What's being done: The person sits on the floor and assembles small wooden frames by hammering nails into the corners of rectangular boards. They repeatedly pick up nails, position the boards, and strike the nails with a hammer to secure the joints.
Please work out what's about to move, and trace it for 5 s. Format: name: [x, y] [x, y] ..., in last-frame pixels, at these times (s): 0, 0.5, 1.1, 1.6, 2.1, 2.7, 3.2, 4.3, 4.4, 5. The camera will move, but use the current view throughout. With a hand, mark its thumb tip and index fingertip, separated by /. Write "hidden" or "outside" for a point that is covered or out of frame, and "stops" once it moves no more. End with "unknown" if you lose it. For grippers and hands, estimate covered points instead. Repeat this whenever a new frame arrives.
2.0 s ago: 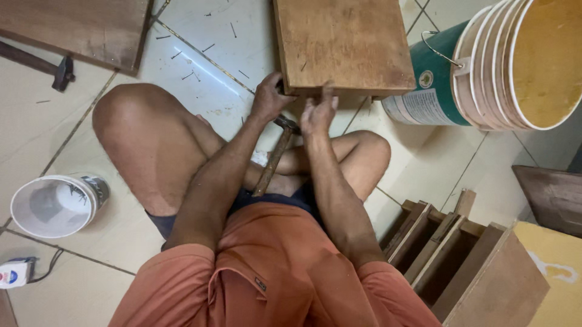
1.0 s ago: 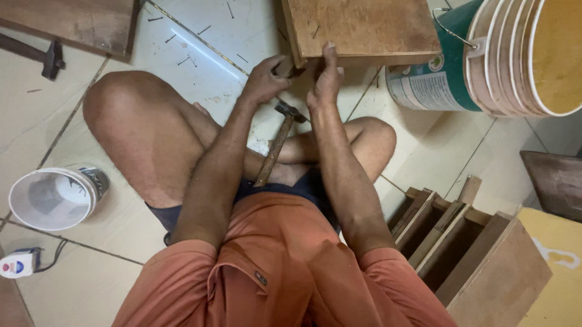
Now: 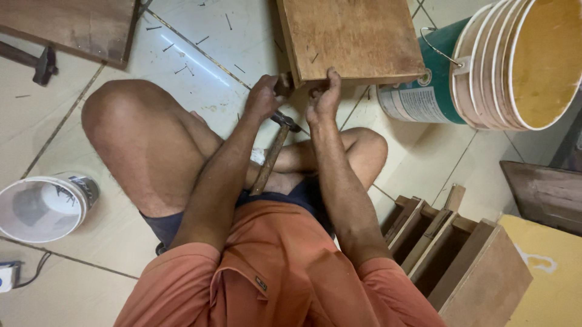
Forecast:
small wooden stool frame: [353, 38] [347, 37] [344, 36] [341, 47] [344, 53] [344, 59] [338, 66] [315, 67] [315, 65] [312, 72]
hammer with brown wooden handle: [273, 154] [273, 154] [273, 154] [273, 154] [273, 154] [273, 154] [273, 154] [297, 116] [296, 99] [281, 82]
left hand: [288, 95]/[285, 72] [306, 88]/[298, 70] [304, 81]/[285, 53] [296, 81]/[286, 62] [302, 84]/[287, 67] [302, 85]/[290, 69] [291, 121]/[276, 104] [283, 138]/[280, 126] [276, 134]/[274, 120] [268, 143]/[268, 121]
right hand: [335, 63]/[326, 62] [334, 65]/[317, 60] [318, 61]/[306, 62] [322, 74]/[313, 64] [320, 76]/[312, 72] [321, 80]/[315, 75] [318, 83]/[317, 79] [309, 88]/[306, 88] [309, 88]/[305, 88] [306, 88]/[303, 92]

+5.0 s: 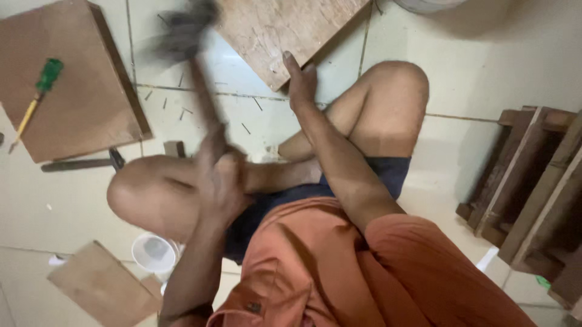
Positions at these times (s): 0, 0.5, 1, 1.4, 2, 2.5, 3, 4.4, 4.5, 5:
small wooden stool frame: [286, 27] [283, 27] [283, 23] [278, 21] [278, 28] [279, 29] [276, 27] [201, 28] [202, 28] [273, 60]
hammer with brown wooden handle: [205, 95] [187, 98] [165, 101] [227, 94] [93, 219] [174, 245] [259, 115] [259, 161] stops
left hand: [231, 159]/[228, 133] [220, 164]/[219, 142] [212, 163]/[214, 144] [229, 155]/[236, 146] [217, 172]/[220, 156] [247, 163]/[248, 155] [251, 151]/[253, 145] [139, 107]/[186, 87] [147, 99]/[197, 81] [222, 115]/[232, 106]
right hand: [288, 52]/[295, 54] [288, 53]/[294, 54] [285, 55]/[292, 54] [286, 55]/[295, 54] [285, 56]/[292, 49] [284, 56]/[287, 53] [280, 56]/[284, 53] [200, 49]/[196, 27] [226, 61]/[200, 44] [322, 106]/[328, 84]

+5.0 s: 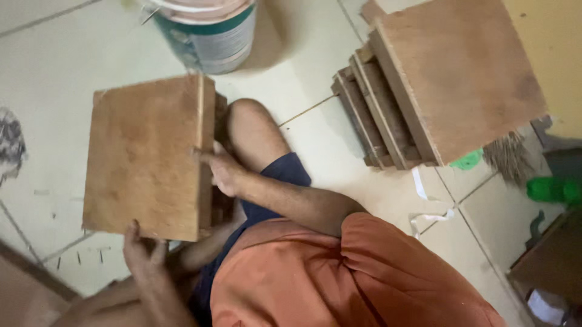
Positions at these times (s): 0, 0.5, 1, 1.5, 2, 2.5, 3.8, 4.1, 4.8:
small wooden stool frame: [148, 156] [116, 164] [366, 69] [526, 65] [504, 67] [502, 62] stops
left hand: [131, 221]/[139, 210] [160, 257]/[165, 245] [234, 202]/[204, 158] [204, 192]/[189, 174] [207, 198]/[196, 187] [211, 198]/[200, 187] [216, 199]/[205, 190] [219, 201]/[207, 194] [212, 211]/[206, 206]
right hand: [190, 157]/[193, 144] [220, 181]/[217, 133] [507, 138]/[485, 94] outside/[572, 66] [563, 95]/[547, 72] [541, 131]/outside outside [248, 278]/[205, 263] [251, 166]/[243, 142]

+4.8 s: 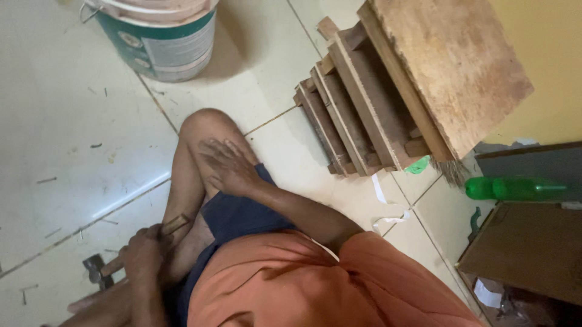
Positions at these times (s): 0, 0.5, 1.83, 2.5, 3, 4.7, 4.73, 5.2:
hammer with brown wooden handle: [132, 254] [72, 253] hidden hidden outside stops
left hand: [167, 233]/[160, 228] [138, 221]/[133, 208] [239, 211]/[244, 193] outside outside unknown
right hand: [212, 181]/[202, 156] [209, 181]/[201, 155] [209, 183]/[200, 159] [210, 163]/[203, 143] [200, 167]/[192, 147] [181, 164]/[172, 147] [180, 165]/[171, 149] [181, 162]/[167, 145]

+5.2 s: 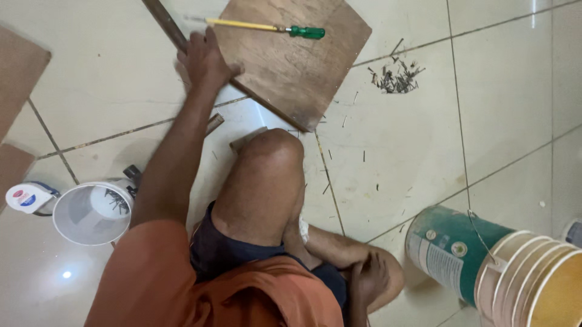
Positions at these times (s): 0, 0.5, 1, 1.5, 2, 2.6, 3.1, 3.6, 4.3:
small wooden stool frame: [289, 53] [295, 59] [301, 70] [311, 64] [316, 95] [370, 161] [387, 184] [395, 171] [392, 165]
narrow plywood strip: [13, 168] [13, 168] [13, 168] [13, 168] [13, 168] [13, 168] [13, 168] [13, 168] outside
left hand: [243, 71]/[208, 26] [246, 119]/[222, 96] [249, 119]/[233, 101] [244, 60]/[234, 60] [257, 54]/[236, 65] [352, 156]/[344, 142] [363, 177]/[364, 162] [369, 188]/[358, 177] [46, 111]/outside
right hand: [358, 261]/[372, 253] [339, 151]/[359, 140] [341, 138]/[350, 130] [373, 133]/[380, 123] [390, 154]/[391, 146] [388, 245]/[396, 236] [395, 252]/[405, 246] [389, 231]/[395, 224] [394, 219]/[409, 220]

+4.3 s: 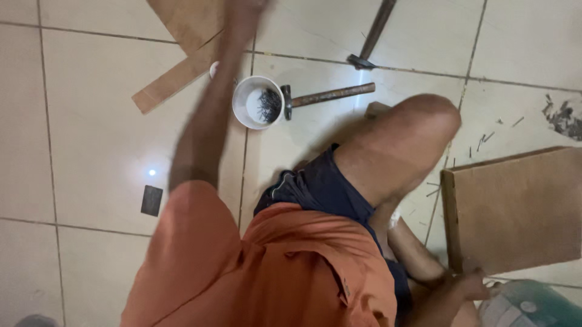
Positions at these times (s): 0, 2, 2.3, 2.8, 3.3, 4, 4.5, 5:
square plywood sheet: [186, 18] hidden [380, 35] stops
narrow plywood strip: [177, 80] hidden [363, 42] stops
right hand: [494, 264]/[510, 274] [449, 257]/[469, 255] [436, 250]/[453, 246] [437, 231]/[452, 226] [457, 215]/[468, 207] [459, 146]/[469, 134] [391, 134]/[388, 116] [429, 158]/[438, 140]

